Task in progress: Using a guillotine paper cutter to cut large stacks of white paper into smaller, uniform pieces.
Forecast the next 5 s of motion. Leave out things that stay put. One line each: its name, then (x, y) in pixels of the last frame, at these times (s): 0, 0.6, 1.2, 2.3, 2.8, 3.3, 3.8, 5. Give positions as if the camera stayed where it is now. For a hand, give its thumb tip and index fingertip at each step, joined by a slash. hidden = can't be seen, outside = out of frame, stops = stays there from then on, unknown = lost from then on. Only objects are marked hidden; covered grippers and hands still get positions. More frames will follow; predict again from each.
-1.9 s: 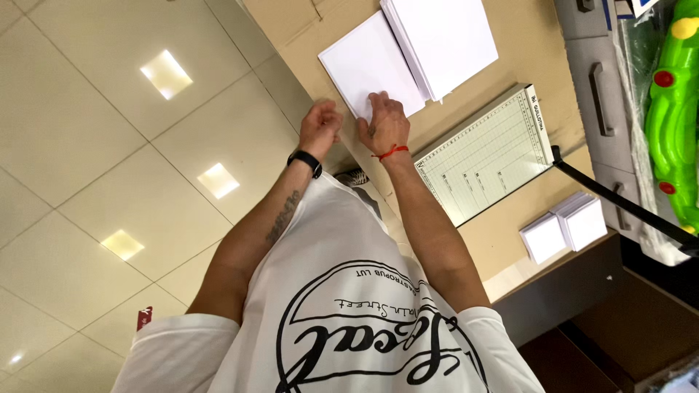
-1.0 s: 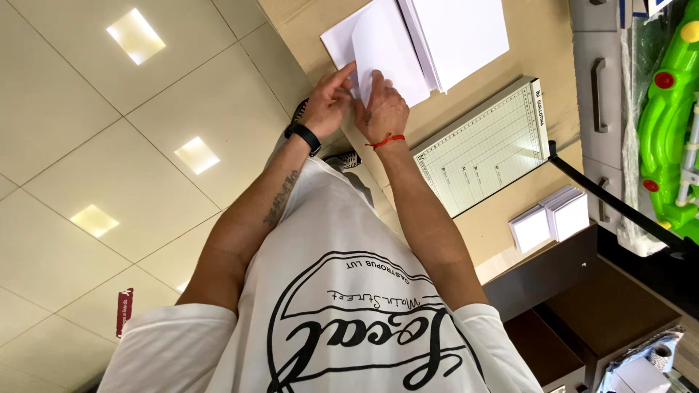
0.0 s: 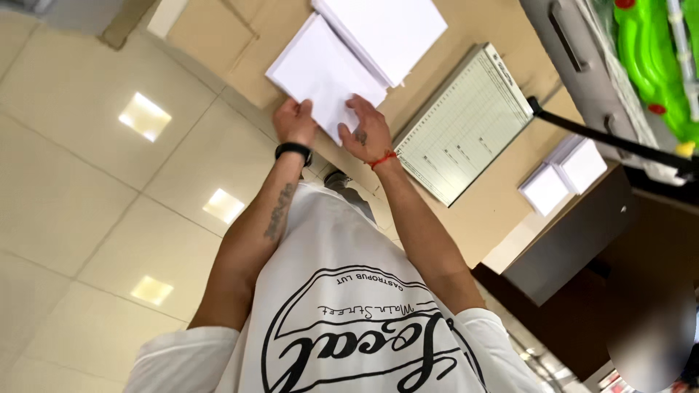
black guillotine blade arm: (623, 142) (623, 142) (623, 142) (623, 142) (623, 142) (623, 142) (495, 192) (624, 151)
white paper sheet: (325, 79) (387, 114) (470, 164) (500, 153) (503, 152) (510, 159) (506, 157) (509, 163)
left hand: (311, 102)/(310, 98) (360, 132)/(359, 130) (451, 166)/(447, 163) (488, 158)/(503, 135) (487, 157)/(504, 139) (496, 163)/(518, 146) (488, 164)/(510, 146) (492, 167)/(519, 147)
right hand: (340, 136)/(342, 105) (402, 162)/(400, 161) (478, 192)/(476, 193) (507, 180)/(505, 181) (481, 205)/(476, 205) (689, 196)/outside (480, 246)/(478, 262) (658, 212)/(665, 202)

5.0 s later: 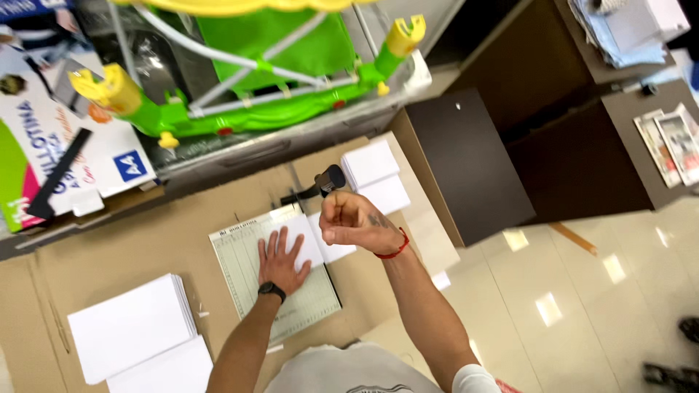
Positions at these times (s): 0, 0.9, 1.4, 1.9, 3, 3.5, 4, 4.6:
white paper sheet: (317, 240) (331, 235) (336, 227) stops
left hand: (311, 259)/(303, 232) (343, 274)/(333, 248) (259, 367)/(246, 355) outside outside outside outside outside
right hand: (323, 244)/(327, 222) (356, 248)/(362, 250) (270, 336)/(277, 329) (210, 392)/(193, 373) (203, 391)/(191, 372) (201, 387)/(185, 373) (186, 386)/(184, 368) (181, 392)/(188, 364)

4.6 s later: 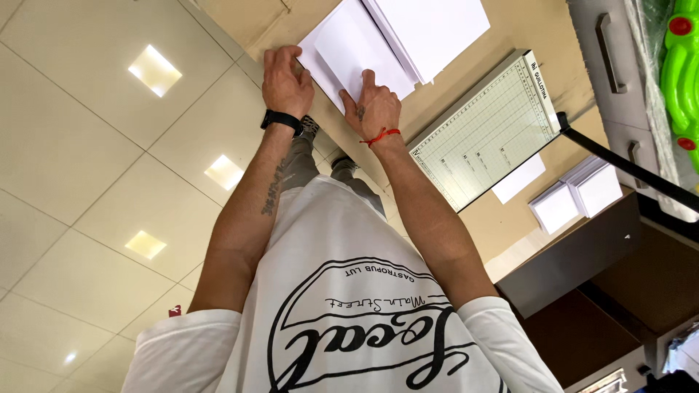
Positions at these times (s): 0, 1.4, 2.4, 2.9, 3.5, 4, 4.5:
white paper sheet: (363, 52) (363, 55) (359, 74) (426, 139) (495, 181) (523, 172) (520, 166)
left hand: (299, 73)/(300, 51) (308, 60)/(305, 38) (329, 60)/(328, 50) (404, 113)/(404, 111) (481, 154)/(499, 136) (507, 155)/(522, 141) (507, 157)/(523, 138)
right hand: (342, 90)/(366, 82) (340, 99)/(363, 84) (395, 119)/(411, 103) (444, 173)/(446, 170) (504, 211)/(503, 210) (527, 194)/(525, 192) (521, 190)/(521, 189)

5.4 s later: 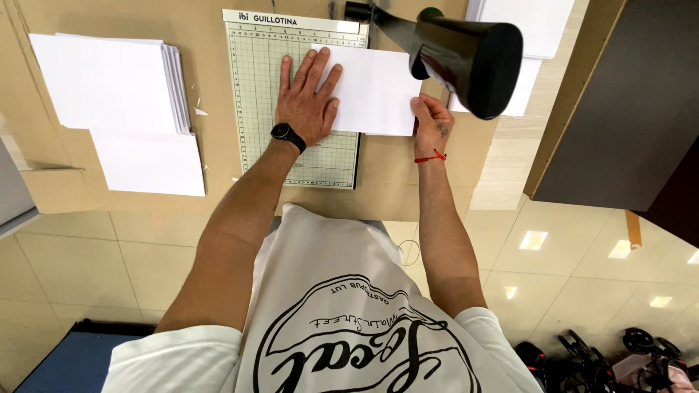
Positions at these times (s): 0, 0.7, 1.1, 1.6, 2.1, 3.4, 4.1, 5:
black guillotine blade arm: (431, 46) (431, 46) (371, 77) (363, 124) (370, 146) (396, 25) stops
white paper sheet: (364, 91) (367, 91) (370, 90) (370, 84) (369, 90) (390, 93) stops
white paper sheet: (150, 163) (150, 163) (150, 163) (150, 163) (150, 163) (150, 163) (150, 163) (136, 150)
left hand: (337, 97)/(339, 64) (350, 106)/(353, 72) (351, 109)/(352, 74) (351, 113)/(349, 71) (347, 114)/(345, 74) (311, 178)/(300, 146) (197, 209)/(189, 196) (178, 191)/(151, 174)
right hand: (414, 99)/(413, 95) (383, 153)/(381, 152) (381, 87)/(432, 81) (341, 217)/(344, 229) (321, 261)/(333, 240) (371, 131)/(378, 136) (192, 195)/(180, 176) (184, 184)/(169, 165)

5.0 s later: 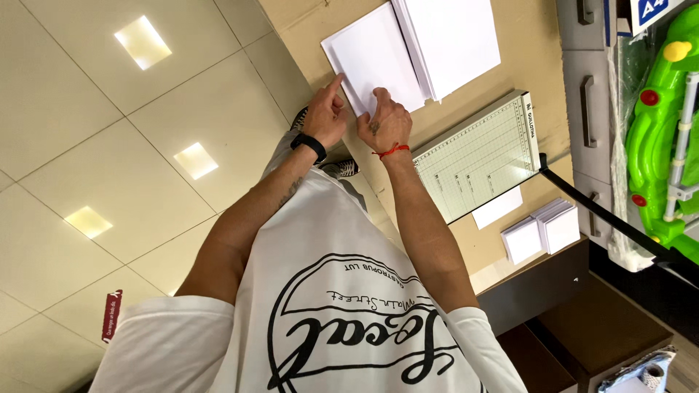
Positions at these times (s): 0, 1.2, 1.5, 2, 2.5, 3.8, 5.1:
white paper sheet: (377, 62) (374, 64) (369, 68) (386, 103) (469, 187) (465, 189) (501, 215)
left hand: (342, 109)/(338, 74) (343, 88)/(336, 75) (350, 87)/(343, 90) (351, 106)/(351, 106) (448, 155)/(465, 139) (448, 163)/(446, 161) (494, 229)/(513, 236)
right hand: (364, 118)/(374, 95) (357, 118)/(372, 92) (351, 123)/(370, 99) (399, 147)/(401, 143) (473, 219)/(478, 217) (465, 225)/(465, 225) (468, 226)/(463, 231)

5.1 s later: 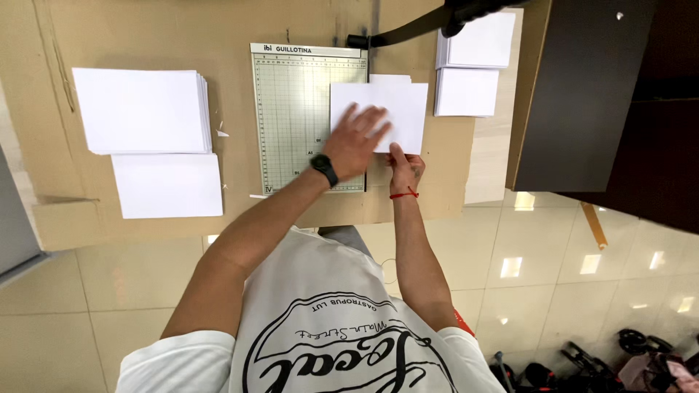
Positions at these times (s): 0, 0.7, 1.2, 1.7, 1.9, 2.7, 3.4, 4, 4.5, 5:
black guillotine blade arm: (437, 20) (437, 20) (437, 20) (437, 20) (437, 20) (400, 122) (403, 139) (457, 2) stops
white paper sheet: (378, 118) (377, 101) (374, 102) (381, 101) (386, 100) (377, 100) (386, 97) (389, 99) (398, 102) (398, 105)
left hand: (376, 142)/(396, 126) (348, 116)/(351, 91) (349, 117)/(351, 92) (360, 118)/(360, 90) (365, 116)/(367, 85) (360, 117)/(361, 89) (364, 117)/(364, 84) (372, 111)/(373, 79) (395, 127)/(396, 96) (315, 177)/(307, 156)
right hand: (391, 145)/(391, 154) (383, 132)/(382, 138) (385, 132)/(384, 138) (387, 150)/(380, 158) (382, 151)/(377, 157) (395, 176)/(412, 193) (384, 234)/(395, 234) (390, 108)/(393, 111) (399, 118)/(401, 119) (370, 134)/(372, 136)

